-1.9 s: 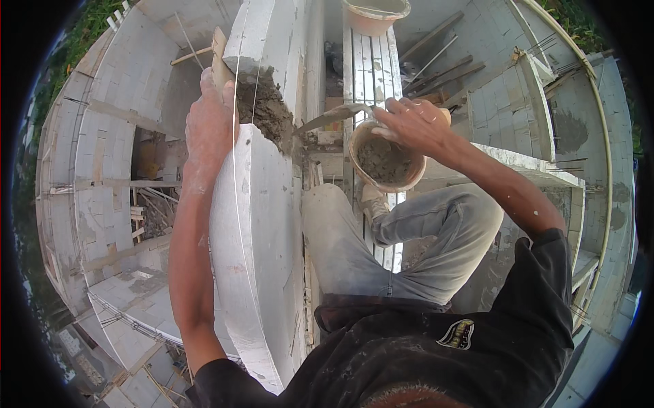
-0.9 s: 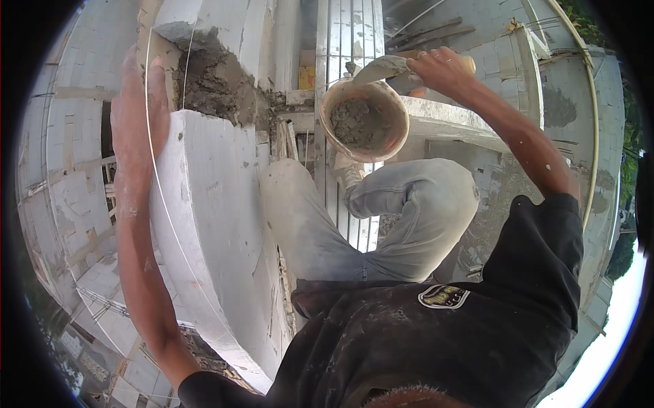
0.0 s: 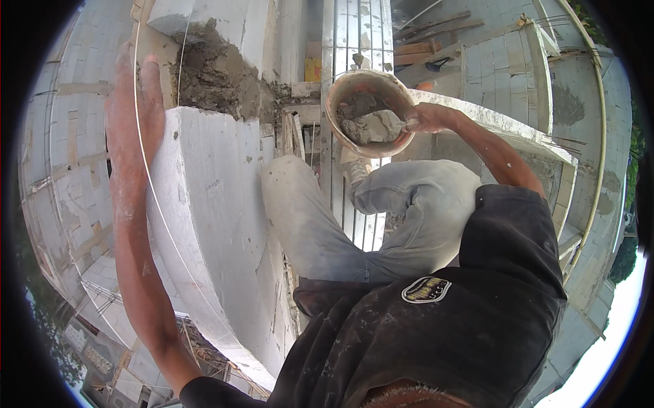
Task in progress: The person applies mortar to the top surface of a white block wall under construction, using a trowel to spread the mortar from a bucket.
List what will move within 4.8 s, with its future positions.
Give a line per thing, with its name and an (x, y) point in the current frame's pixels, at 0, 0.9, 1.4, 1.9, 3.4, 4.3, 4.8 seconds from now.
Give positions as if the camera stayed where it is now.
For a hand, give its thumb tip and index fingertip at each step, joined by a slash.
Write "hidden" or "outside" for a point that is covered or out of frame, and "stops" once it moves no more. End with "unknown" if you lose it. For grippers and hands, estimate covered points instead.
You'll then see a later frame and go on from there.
metal trowel with wooden handle: (393, 124) (477, 148) (359, 117) (252, 161) (413, 91) (392, 130) (462, 76)
thin wooden board: (156, 53) (153, 48) (152, 43) (152, 41) (156, 42) (153, 56) (150, 40)
right hand: (407, 130)/(405, 122) (445, 169)/(441, 159) (340, 158)/(337, 155) (262, 151)/(259, 177) (418, 108)/(421, 105) (413, 140)/(412, 133) (485, 124)/(466, 121)

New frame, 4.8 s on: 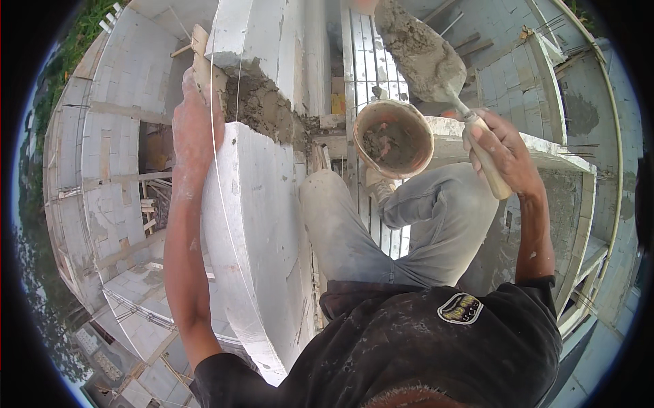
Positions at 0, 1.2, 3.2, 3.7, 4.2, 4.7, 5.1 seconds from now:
metal trowel with wooden handle: (450, 92) (293, 90) (417, 108) (425, 174) (421, 173) (401, 156) (406, 133)
orange mortar bucket: (393, 140) (393, 140) (393, 140) (417, 155) (416, 152) (384, 129) (384, 129)
right hand: (472, 126)/(460, 129) (312, 110)/(326, 101) (416, 133)/(419, 124) (441, 182)/(443, 178) (432, 185)/(431, 180) (414, 160)/(420, 165) (420, 144)/(423, 151)

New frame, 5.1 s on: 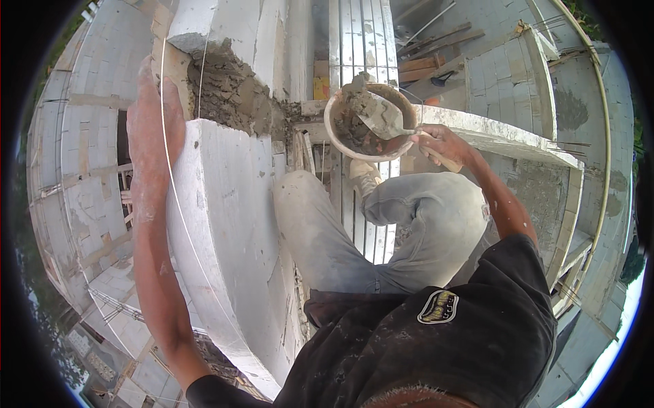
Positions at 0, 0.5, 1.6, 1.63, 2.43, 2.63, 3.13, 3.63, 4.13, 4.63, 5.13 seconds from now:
metal trowel with wooden handle: (396, 124) (337, 152) (275, 92) (274, 97) (275, 213) (303, 226) (270, 191) (278, 153) (266, 170) (269, 117) (282, 132)
thin wooden board: (172, 59) (168, 56) (168, 54) (168, 55) (165, 53) stops
right hand: (413, 138)/(415, 144) (357, 176)/(345, 177) (324, 138)/(317, 113) (322, 146)/(317, 121) (300, 201)/(288, 236) (332, 209)/(317, 242) (295, 179)/(283, 210) (289, 139)/(277, 159) (274, 163)/(277, 188) (279, 101)/(271, 113) (303, 99)/(296, 141)

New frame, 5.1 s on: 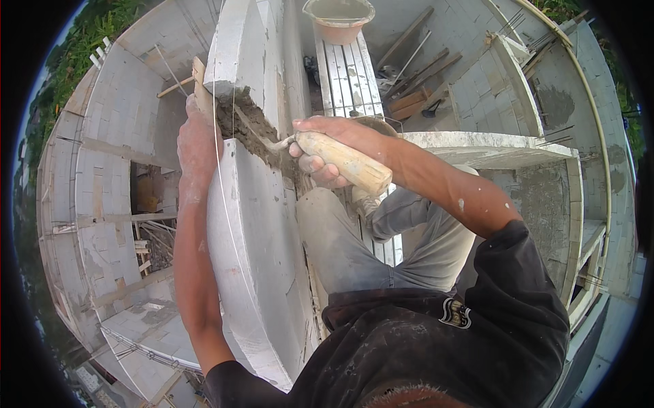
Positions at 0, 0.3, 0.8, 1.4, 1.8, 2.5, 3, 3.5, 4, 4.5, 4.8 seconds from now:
metal trowel with wooden handle: (291, 143) (418, 93) (421, 104) (409, 108) (358, 106) (419, 133) (367, 158) (377, 160) (391, 154) (364, 179) (382, 165)
orange mortar bucket: (376, 126) (376, 126) (376, 126) (369, 141) (368, 126) (364, 141) (371, 146) (374, 148) (377, 151) (370, 151) (369, 148)
thin wooden board: (202, 90) (202, 93) (202, 111) stops
left hand: (206, 119)/(190, 97) (206, 120)/(188, 99) (184, 103)/(169, 103) (324, 62)/(310, 48) (315, 125)/(311, 133) (340, 147)/(334, 152) (349, 158)/(341, 159) (354, 151)/(346, 151) (366, 159)/(360, 152) (350, 159)/(343, 163) (349, 153)/(342, 156)
right hand: (303, 121)/(301, 148) (427, 90)/(424, 107) (414, 126)/(419, 124) (395, 124)/(400, 122) (366, 138)/(367, 128) (428, 149)/(431, 145) (388, 175)/(383, 165) (397, 178)/(396, 173) (400, 166)/(401, 164) (381, 192)/(377, 189) (397, 194)/(396, 181)

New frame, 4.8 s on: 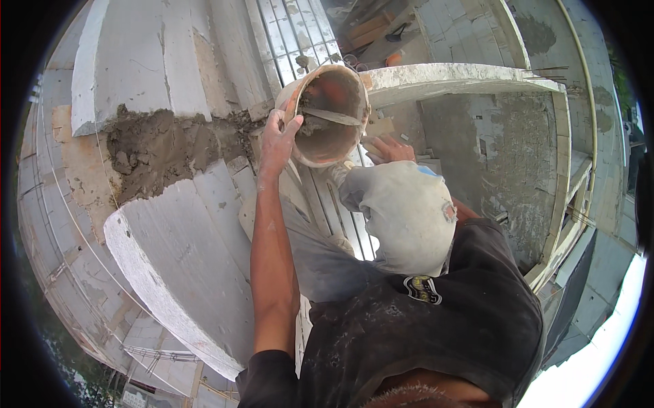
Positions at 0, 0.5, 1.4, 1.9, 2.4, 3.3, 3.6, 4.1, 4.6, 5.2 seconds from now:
metal trowel with wooden handle: (347, 121) (344, 120) (375, 104) (364, 124) (341, 151) (366, 79) (310, 73) (217, 70) (152, 73) (193, 67)
orange mortar bucket: (325, 115) (328, 118) (336, 110) (341, 115) (328, 115) (299, 126) stops
thin wooden board: (84, 171) (84, 171) (84, 171) (84, 171) (84, 171) (84, 171) (84, 171) (78, 167) (78, 156) (78, 158)
left hand: (300, 119)/(293, 123) (305, 116)/(295, 120) (328, 93)/(316, 91) (345, 105)/(329, 94) (328, 127)/(315, 128) (330, 165)/(300, 135) outside/(138, 392) (68, 209)/(86, 179) (91, 190)/(90, 179) (94, 187)/(90, 173)
right hand: (371, 157)/(368, 139) (373, 135)/(367, 129) (410, 104)/(400, 92) (392, 134)/(378, 123) (352, 164)/(351, 146) (395, 114)/(392, 84) (345, 99)/(338, 65) (268, 83)/(251, 54) (189, 70)/(206, 34) (235, 95)/(274, 63)

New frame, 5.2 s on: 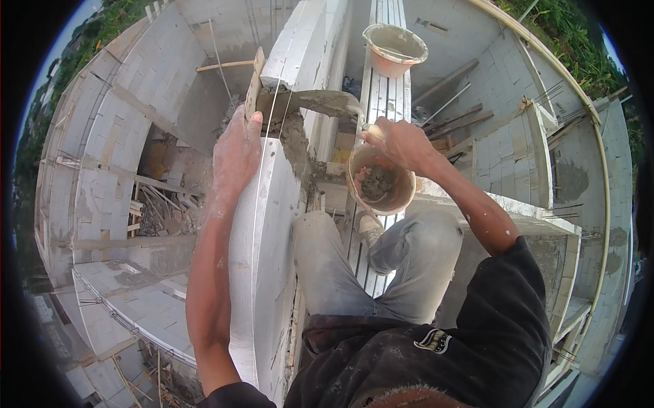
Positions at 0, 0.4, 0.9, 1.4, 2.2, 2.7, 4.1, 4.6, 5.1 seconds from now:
metal trowel with wooden handle: (347, 108) (332, 108) (344, 119) (312, 109) (343, 103) (342, 106) (344, 159) (323, 180) (416, 167)
right hand: (364, 138)/(386, 135) (347, 142)/(370, 135) (353, 162)/(374, 157) (321, 152)/(338, 145) (366, 129)/(372, 114) (367, 134)/(372, 116) (359, 146)/(368, 159) (341, 171)/(343, 192) (422, 187)/(423, 178)

